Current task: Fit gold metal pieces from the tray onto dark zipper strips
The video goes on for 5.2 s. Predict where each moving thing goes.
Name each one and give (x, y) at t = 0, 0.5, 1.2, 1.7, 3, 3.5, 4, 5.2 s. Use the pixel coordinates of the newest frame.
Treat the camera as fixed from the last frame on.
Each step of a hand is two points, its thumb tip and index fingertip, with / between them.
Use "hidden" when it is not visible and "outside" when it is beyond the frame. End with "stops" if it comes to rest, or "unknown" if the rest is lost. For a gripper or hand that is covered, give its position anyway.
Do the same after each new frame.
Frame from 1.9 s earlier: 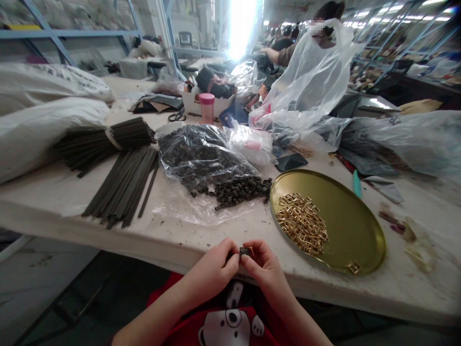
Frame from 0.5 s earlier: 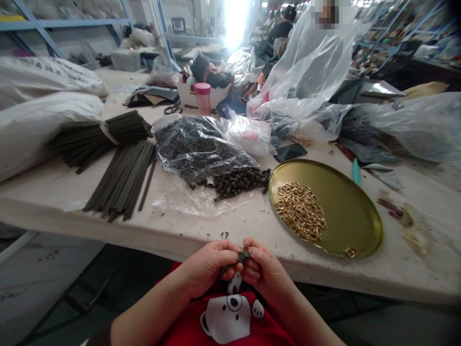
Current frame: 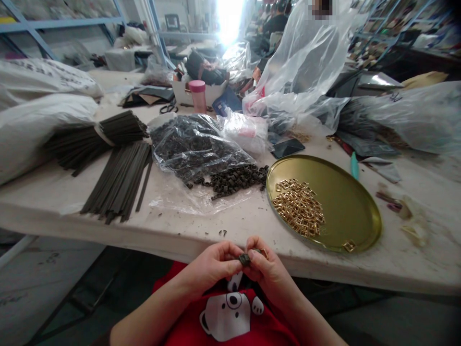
left hand: (249, 265)/(244, 264) (253, 262)/(246, 267) (246, 259)/(240, 267) (243, 255)/(240, 263) (245, 254)/(238, 262) (241, 256)/(236, 261) (242, 261)/(237, 268) (237, 255)/(245, 250)
right hand: (249, 250)/(250, 249) (251, 256)/(252, 253) (252, 252)/(251, 255) (252, 251)/(254, 250) (247, 255)/(248, 256) (248, 257)/(249, 258) (248, 266)/(247, 269) (251, 259)/(246, 246)

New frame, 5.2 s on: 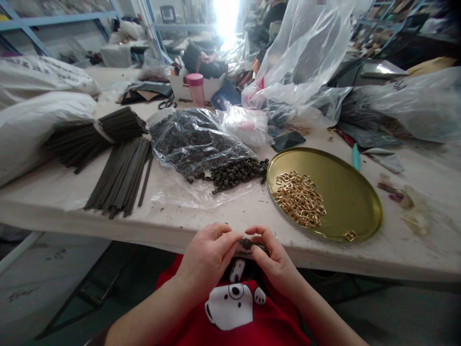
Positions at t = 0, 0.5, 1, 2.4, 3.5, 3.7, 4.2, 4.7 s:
dark strap with buckle and loops: (245, 245) (245, 257) (246, 257) hidden (215, 215) stops
dark slotted strap: (145, 180) (145, 180) (145, 180) (145, 180) (135, 171) (218, 207) (242, 249) (245, 246)
left hand: (238, 245)/(246, 240) (243, 266)/(243, 280) (241, 264)/(240, 281) (233, 262)/(236, 267) (130, 197)/(131, 193) (168, 228)/(175, 222) (237, 257)/(236, 261) (251, 253)/(245, 256)
right hand: (253, 248)/(247, 236) (249, 260)/(241, 253) (252, 254)/(242, 252) (234, 268)/(232, 259) (247, 220)/(250, 207) (282, 224)/(253, 202) (254, 232)/(245, 238) (251, 227)/(241, 227)

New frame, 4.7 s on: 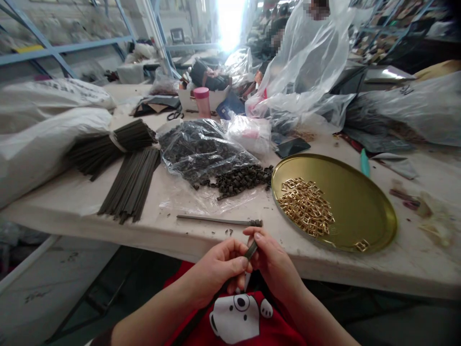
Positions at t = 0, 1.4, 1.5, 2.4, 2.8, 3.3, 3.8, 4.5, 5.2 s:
dark slotted strap: (250, 253) (250, 258) (251, 254) (250, 246) (249, 250) (249, 251) (244, 251) (242, 255) (246, 264)
left hand: (255, 260)/(249, 263) (245, 273)/(249, 266) (249, 266)/(247, 268) (252, 253)/(247, 256) (253, 258)/(247, 258) (253, 261)/(247, 258) (253, 258)/(246, 260) (248, 256)/(243, 260) (254, 266)/(248, 266)
right hand: (256, 233)/(246, 233) (259, 247)/(261, 269) (258, 241)/(260, 263) (258, 236)/(258, 238) (255, 241)/(255, 239) (255, 240)/(254, 241) (252, 253)/(245, 251) (249, 255)/(240, 253) (250, 266)/(254, 273)

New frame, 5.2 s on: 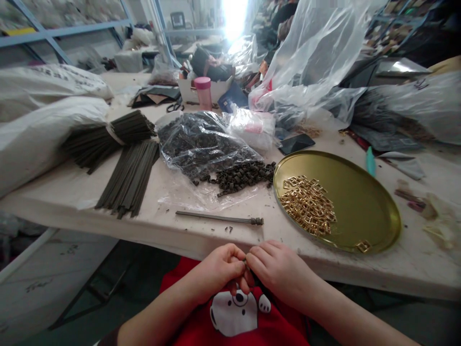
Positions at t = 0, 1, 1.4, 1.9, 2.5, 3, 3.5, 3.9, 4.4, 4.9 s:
dark slotted strap: (245, 262) (249, 261) (250, 264) (251, 256) (195, 268) (237, 285) (235, 266) (231, 253) (230, 251) (246, 256)
gold metal buckle: hidden hidden hidden hidden hidden hidden hidden hidden (302, 186) (253, 242)
left hand: (253, 266)/(248, 265) (250, 270)/(251, 265) (251, 272)/(252, 269) (251, 266)/(254, 268) (251, 260)/(257, 258) (260, 270)/(252, 269) (246, 256)/(242, 255) (243, 244)/(238, 239) (240, 246)/(238, 238) (252, 260)/(252, 260)
right hand: (249, 265)/(253, 272) (258, 263)/(257, 270) (256, 269)/(257, 280) (255, 260)/(253, 266) (262, 240)/(266, 262) (253, 239)/(254, 258) (294, 201)/(295, 196) (291, 195)/(291, 194) (302, 189)/(304, 190) (256, 238)/(255, 245)

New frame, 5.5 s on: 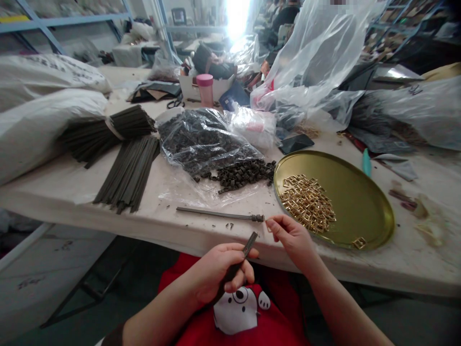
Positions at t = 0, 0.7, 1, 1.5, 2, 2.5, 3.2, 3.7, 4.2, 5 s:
dark slotted strap: (238, 262) (234, 236) (229, 232) (247, 228) (249, 236) (245, 236) (249, 238) (247, 235) (247, 227) (244, 231)
gold metal buckle: (268, 225) (283, 214) (283, 214) (283, 214) (283, 214) (283, 214) (283, 214) (283, 214) (283, 214) (273, 217)
small dark keeper loop: hidden hidden (266, 181) (257, 213) (258, 222) (257, 228) (255, 233) (243, 237) hidden hidden
left hand: (247, 259)/(258, 257) (240, 234)/(248, 237) (235, 230)/(243, 232) (245, 231)/(251, 241) (248, 240)/(253, 251) (244, 240)/(250, 254) (247, 243)/(250, 260) (241, 241)/(237, 259) (245, 233)/(243, 241) (243, 237)/(242, 251)
right hand: (269, 221)/(269, 227) (275, 186)/(273, 185) (268, 183)/(269, 185) (259, 214)/(259, 215) (260, 219)/(253, 226) (259, 223)/(258, 239) (256, 230)/(247, 233) (248, 235)/(248, 238) (247, 236)/(245, 246) (280, 222)/(279, 226)

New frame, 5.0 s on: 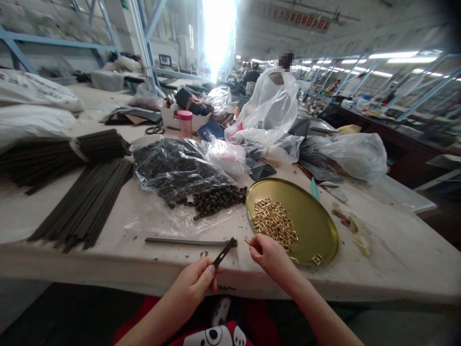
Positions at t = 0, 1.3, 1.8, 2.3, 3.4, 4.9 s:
dark slotted strap: (219, 259) (214, 251) (215, 251) (204, 253) (210, 252) (212, 262)
gold metal buckle: (248, 241) (222, 259) (220, 263) (216, 262) (228, 255) (228, 259)
left hand: (219, 266)/(218, 282) (215, 260)/(212, 276) (217, 261)/(214, 278) (213, 260)/(213, 262) (206, 259)/(205, 276) (201, 269)/(208, 271)
right hand: (254, 246)/(253, 251) (224, 260)/(226, 260) (225, 268)/(224, 267) (219, 267)/(218, 264) (233, 251)/(230, 248) (228, 253)/(226, 250)

